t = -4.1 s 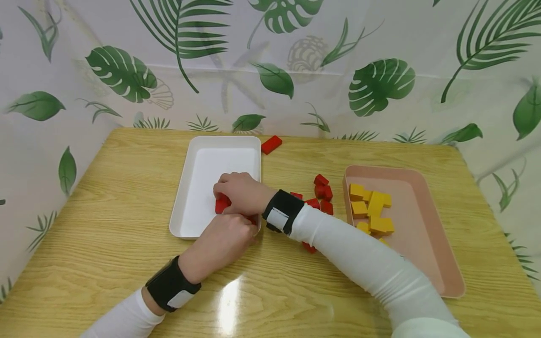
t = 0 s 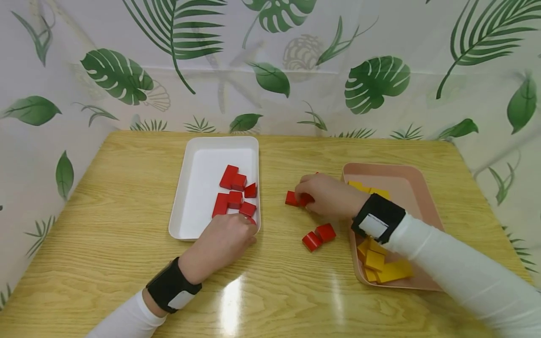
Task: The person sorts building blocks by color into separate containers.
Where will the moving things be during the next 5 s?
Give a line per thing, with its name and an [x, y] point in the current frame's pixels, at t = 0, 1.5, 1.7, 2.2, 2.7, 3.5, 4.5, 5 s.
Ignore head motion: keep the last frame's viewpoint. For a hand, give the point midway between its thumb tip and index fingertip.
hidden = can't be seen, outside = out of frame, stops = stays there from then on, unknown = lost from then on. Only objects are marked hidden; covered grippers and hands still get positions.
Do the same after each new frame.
red cylinder block: [306, 199] [247, 204] stops
small red block: [292, 198] [292, 198] [292, 198] [292, 200] [277, 187] [234, 192] stops
right hand: [307, 202] [283, 189] [296, 190] [295, 204] [280, 190] [248, 196] [308, 232] [311, 245]

